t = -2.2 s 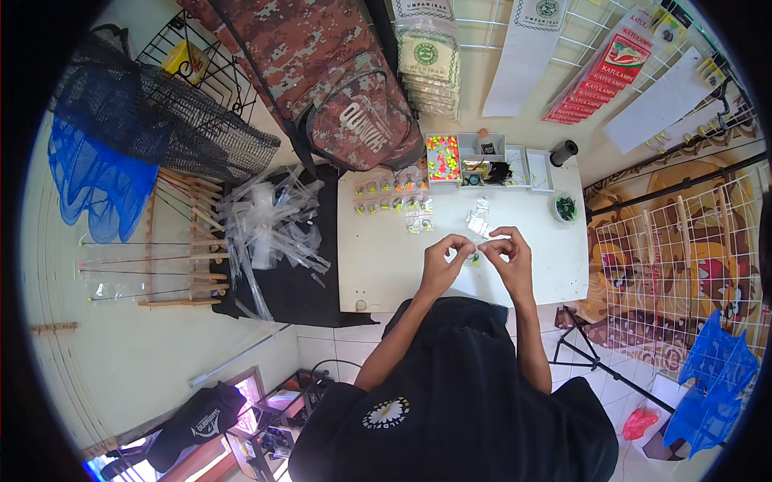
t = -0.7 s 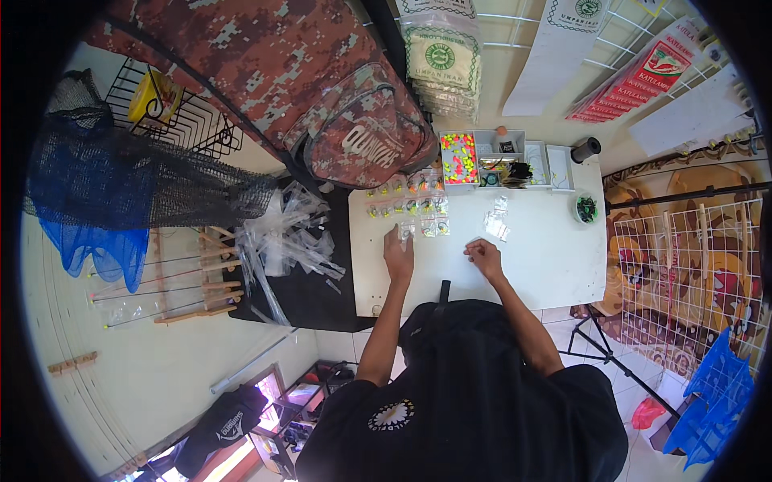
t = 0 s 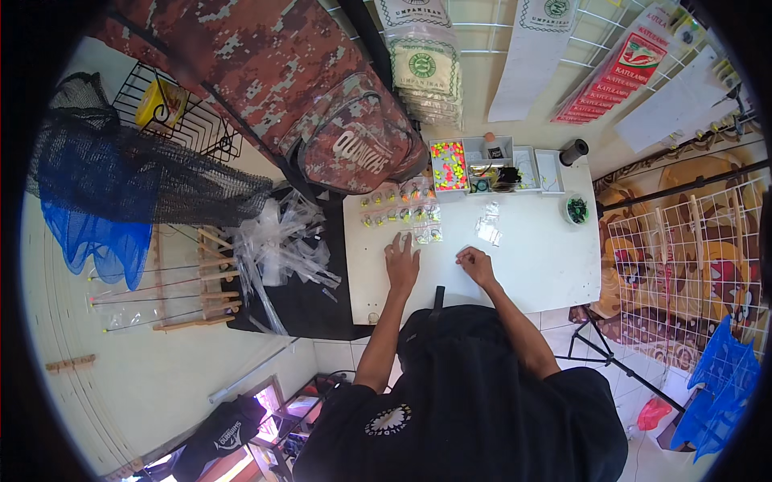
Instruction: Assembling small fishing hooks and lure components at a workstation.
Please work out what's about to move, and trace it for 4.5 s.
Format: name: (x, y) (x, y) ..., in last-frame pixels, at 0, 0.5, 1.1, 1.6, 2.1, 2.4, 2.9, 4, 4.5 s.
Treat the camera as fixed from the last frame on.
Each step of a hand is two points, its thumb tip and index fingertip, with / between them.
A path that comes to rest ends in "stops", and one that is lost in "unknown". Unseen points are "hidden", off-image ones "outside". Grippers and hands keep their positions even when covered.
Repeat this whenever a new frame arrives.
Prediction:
small empty clear plastic bag: hidden hidden hidden (490, 234) (488, 239) (493, 244) (502, 240) (510, 255) (511, 257)
left hand: (418, 254)/(409, 234) (422, 263)/(410, 243) (439, 270)/(426, 249) (463, 290)/(455, 267) (487, 269)/(481, 248) (492, 257)/(487, 241) (504, 247)/(498, 232) (520, 257)/(514, 249) (521, 261)/(515, 251)
right hand: (461, 258)/(458, 256) (461, 259)/(458, 256) (486, 263)/(482, 260) (487, 243)/(494, 229) (494, 237)/(495, 234) (508, 232)/(510, 229) (513, 245)/(510, 240) (517, 254)/(514, 252) (516, 254)/(515, 253)

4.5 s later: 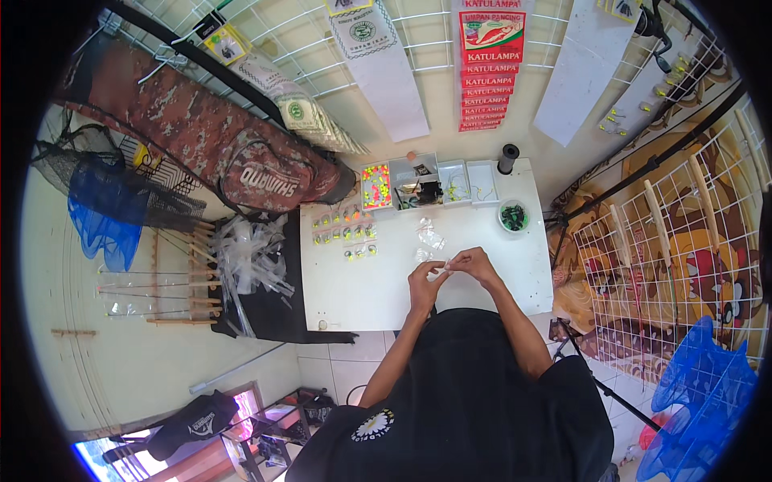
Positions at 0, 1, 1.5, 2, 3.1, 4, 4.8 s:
small empty clear plastic bag: (442, 269) (453, 255) (461, 253) (459, 255) (458, 255) (435, 278) (436, 286)
left hand: (450, 273)/(444, 263) (459, 256)/(455, 251) (467, 258)/(463, 250) (464, 257)/(462, 255) (465, 262)/(460, 246) (446, 283)/(439, 271) (440, 296)/(428, 279)
right hand: (448, 266)/(450, 266) (460, 255)/(460, 256) (465, 251)/(467, 251) (466, 253)/(468, 253) (465, 251)/(473, 248) (492, 191)/(490, 185) (485, 187)/(487, 184)

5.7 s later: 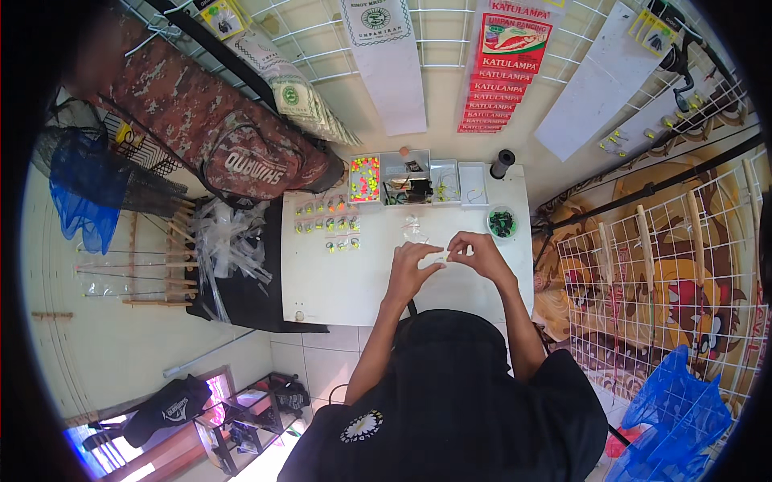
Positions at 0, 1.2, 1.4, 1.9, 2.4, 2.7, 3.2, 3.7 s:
small empty clear plastic bag: (435, 258) (425, 279) (425, 279) (425, 279) (425, 279) hidden hidden hidden
small fishing hook with yellow bead: (448, 255) (412, 248) (408, 247) (418, 245) (424, 250) (430, 256) (436, 253) (440, 252)
small fishing hook with thin line: hidden hidden hidden (428, 238) (428, 259) (431, 261) (436, 258) (441, 257)
left hand: (443, 265)/(439, 247) (411, 247)/(410, 246) (408, 245)/(407, 243) (415, 245)/(414, 242) (421, 251)/(420, 245) (428, 255)/(429, 252) (435, 254)/(436, 251) (441, 252)/(445, 247)
right hand: (453, 256)/(452, 248) (473, 193)/(475, 191) (471, 189)/(473, 189) (434, 236)/(440, 233) (430, 256)/(440, 240) (428, 263)/(443, 243) (432, 266)/(449, 238) (440, 258)/(454, 228)

